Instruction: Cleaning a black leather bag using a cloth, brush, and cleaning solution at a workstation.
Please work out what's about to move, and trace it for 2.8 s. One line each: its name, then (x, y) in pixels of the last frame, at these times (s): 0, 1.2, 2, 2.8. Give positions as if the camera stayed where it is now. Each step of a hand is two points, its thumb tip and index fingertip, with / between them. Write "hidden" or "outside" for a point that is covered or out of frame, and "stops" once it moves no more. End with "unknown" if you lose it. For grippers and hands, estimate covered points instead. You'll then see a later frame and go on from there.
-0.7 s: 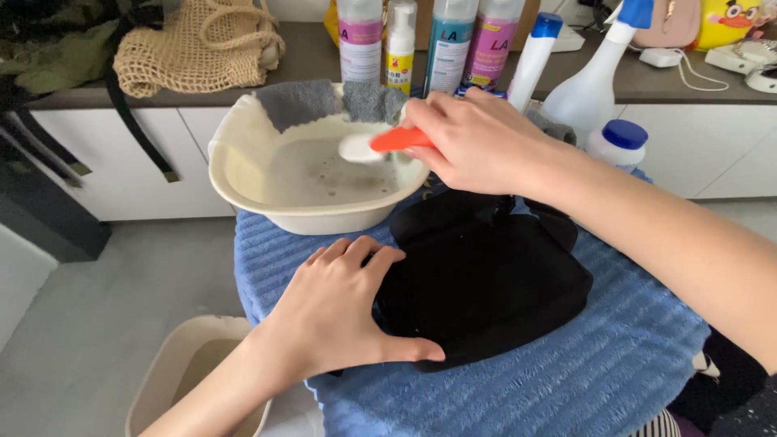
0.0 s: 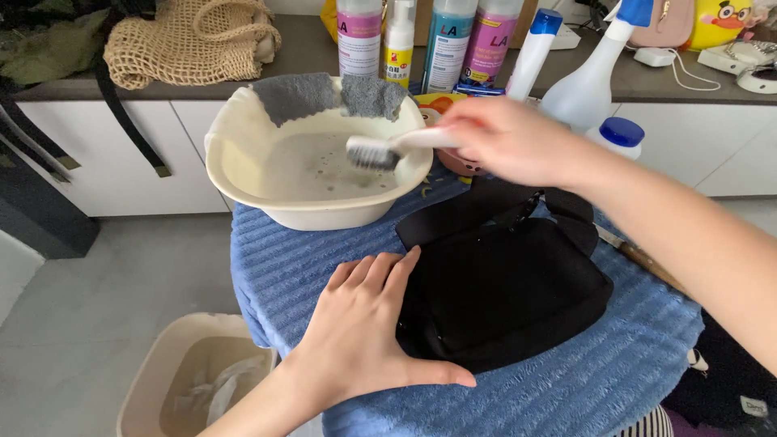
white brush with orange handle: (415, 140) (584, 280) (540, 289) (492, 309)
left hand: (469, 383)/(413, 248) (494, 383)/(419, 263) (493, 386)/(419, 263) (490, 388)/(407, 251)
right hand: (443, 129)/(439, 145) (597, 315)/(570, 270) (558, 339)/(531, 280) (519, 348)/(485, 291)

